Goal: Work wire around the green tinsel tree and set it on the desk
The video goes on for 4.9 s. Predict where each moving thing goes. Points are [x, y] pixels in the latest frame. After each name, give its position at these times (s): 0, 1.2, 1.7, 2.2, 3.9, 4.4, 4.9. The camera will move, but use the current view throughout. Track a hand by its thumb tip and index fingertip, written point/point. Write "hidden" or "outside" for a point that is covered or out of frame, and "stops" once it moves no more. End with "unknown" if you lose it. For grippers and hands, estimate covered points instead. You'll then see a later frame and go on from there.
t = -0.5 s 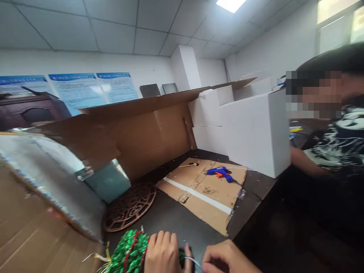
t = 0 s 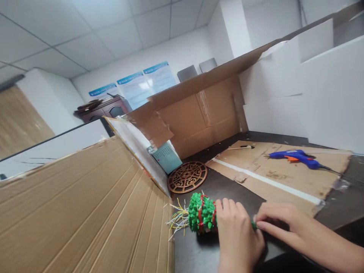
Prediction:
green tinsel tree with red trim and wires: [213, 215] [209, 205] [209, 203] [208, 206] [216, 210] [214, 209] [219, 213]
right hand: [256, 224]/[260, 231] [265, 236]/[266, 219] [260, 224]/[256, 218] [272, 233]/[269, 228] [261, 203]/[259, 205] [259, 203]/[258, 205] [260, 205]/[262, 210]

